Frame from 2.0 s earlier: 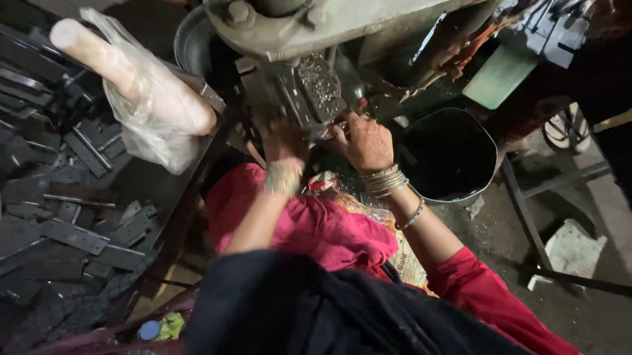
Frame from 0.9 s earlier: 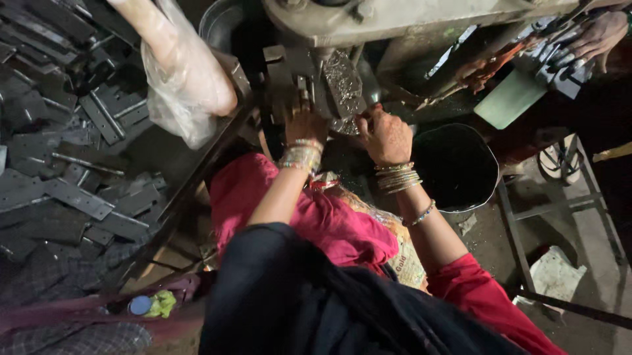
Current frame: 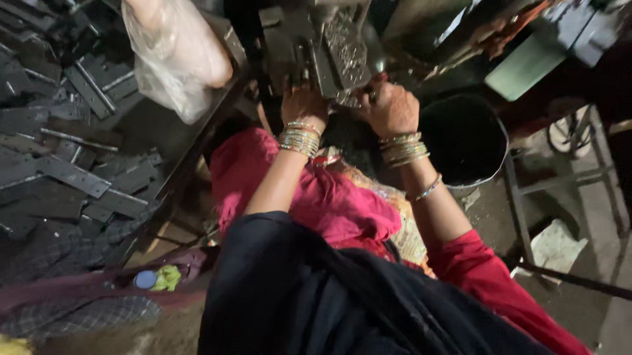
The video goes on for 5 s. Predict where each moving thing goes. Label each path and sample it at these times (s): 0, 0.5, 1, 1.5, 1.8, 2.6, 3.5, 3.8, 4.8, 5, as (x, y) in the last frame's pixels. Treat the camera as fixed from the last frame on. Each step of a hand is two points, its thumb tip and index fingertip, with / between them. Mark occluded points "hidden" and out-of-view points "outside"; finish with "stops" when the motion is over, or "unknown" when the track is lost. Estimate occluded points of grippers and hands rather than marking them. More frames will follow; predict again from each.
steel hinge: (302, 65) (305, 77) (306, 78) (307, 80) (308, 80) (303, 59) (278, 97) (154, 163) (158, 151) (165, 148)
metal pipe lever handle: (365, 94) (366, 112) (365, 121) (363, 126) (358, 153) (359, 159) (365, 130) (359, 117) (375, 110) (377, 107)
left hand: (323, 95)/(314, 80) (322, 108)/(319, 107) (325, 110)/(314, 106) (321, 110)/(312, 99) (319, 111)/(310, 96) (313, 79)/(307, 70) (288, 113)/(283, 95) (170, 166)/(143, 153) (180, 151)/(158, 143) (181, 150)/(163, 136)
right hand: (359, 96)/(368, 93) (363, 117)/(374, 113) (358, 130)/(376, 140) (354, 130)/(371, 145) (359, 149)/(378, 161) (363, 161)/(365, 162) (369, 137)/(376, 131) (364, 103)/(373, 108) (380, 91)/(382, 92) (387, 88)/(386, 89)

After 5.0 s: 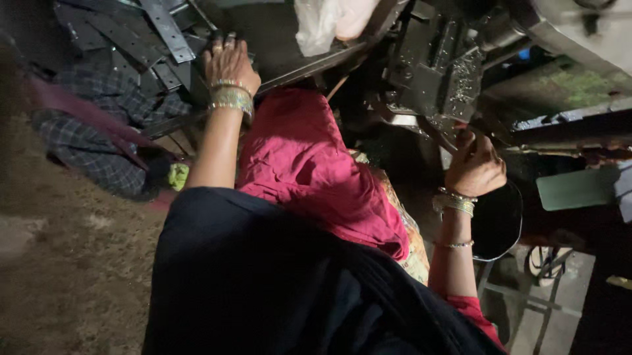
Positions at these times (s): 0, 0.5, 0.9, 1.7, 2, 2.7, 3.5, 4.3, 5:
steel hinge: (235, 51) (235, 54) (233, 51) (227, 43) (223, 52) (244, 52) (248, 47) (408, 86) (408, 76)
metal pipe lever handle: (449, 145) (446, 142) (441, 143) (439, 139) (438, 140) (440, 138) (440, 138) (430, 145) (412, 166)
left hand: (248, 64)/(240, 39) (227, 58)/(238, 39) (231, 54)/(229, 56) (209, 37)/(205, 16) (216, 61)/(218, 47) (244, 56)/(242, 58) (254, 53)/(246, 54) (401, 137)/(413, 101) (401, 103)/(399, 90)
right hand: (472, 135)/(469, 135) (471, 134)/(467, 138) (463, 134)/(461, 143) (454, 132)/(457, 143) (454, 133)/(456, 145) (455, 132)/(456, 142) (455, 131)/(456, 139) (427, 144)/(434, 155) (405, 174)/(417, 176)

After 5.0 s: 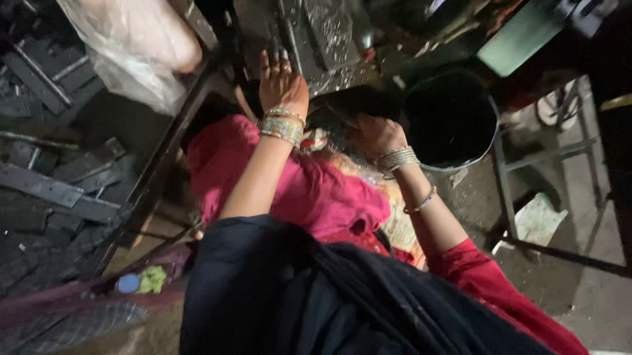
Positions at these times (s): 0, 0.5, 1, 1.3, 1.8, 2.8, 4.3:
steel hinge: (286, 44) (285, 29) (287, 44) (285, 43) (279, 41) hidden hidden
metal pipe lever handle: (350, 120) (345, 90) (347, 97) (346, 127) (346, 133) (325, 127) (331, 72)
left hand: (298, 74)/(290, 61) (312, 55)/(297, 41) (308, 67)/(292, 56) (299, 61)/(288, 48) (292, 66)/(284, 61) (261, 49)/(253, 45) (290, 70)/(272, 35)
right hand: (347, 133)/(361, 125) (333, 95)/(353, 93) (343, 104)/(359, 99) (345, 140)/(357, 135) (341, 137)/(357, 139) (333, 137)/(335, 140) (315, 70)/(329, 80)

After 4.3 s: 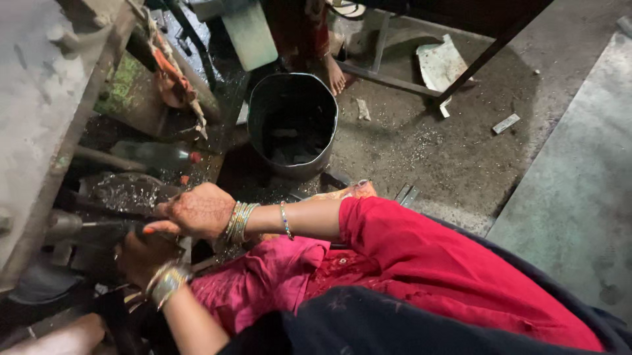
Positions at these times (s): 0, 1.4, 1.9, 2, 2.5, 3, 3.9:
metal pipe lever handle: (168, 215) (206, 197) (206, 197) (206, 197) (206, 197) (206, 197) (236, 196)
left hand: (164, 227)/(127, 227) (169, 223)/(165, 221) (170, 221)/(156, 218) (170, 221)/(156, 219) (170, 224)/(158, 222) (169, 223)/(147, 221) (175, 228)/(170, 229)
right hand: (152, 233)/(176, 217) (427, 207)/(427, 143) (326, 221)/(313, 164) (312, 223)/(299, 167) (292, 223)/(280, 156) unknown

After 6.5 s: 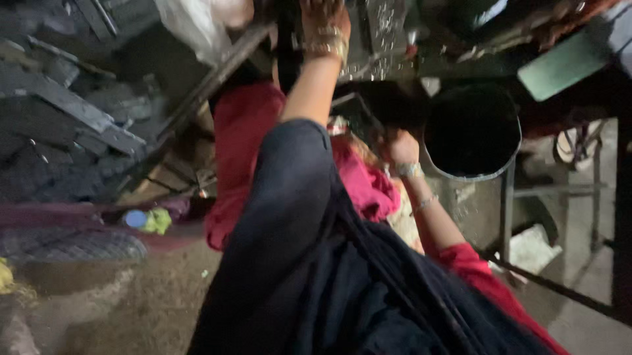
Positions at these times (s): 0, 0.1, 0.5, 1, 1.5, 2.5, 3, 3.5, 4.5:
steel hinge: hidden hidden (131, 87) (127, 70) (153, 72) (143, 44) (154, 82) (165, 93) (179, 91)
metal pipe lever handle: (376, 126) (378, 124) (388, 90) (391, 90) (382, 86) (382, 87) stops
right hand: (374, 136)/(382, 137) (375, 131)/(385, 128) (410, 72)/(414, 82) (409, 73)/(412, 85) (404, 69)/(409, 78) (398, 78)/(404, 83) (398, 79)/(402, 82) (398, 79)/(403, 82) (403, 81)/(406, 84)

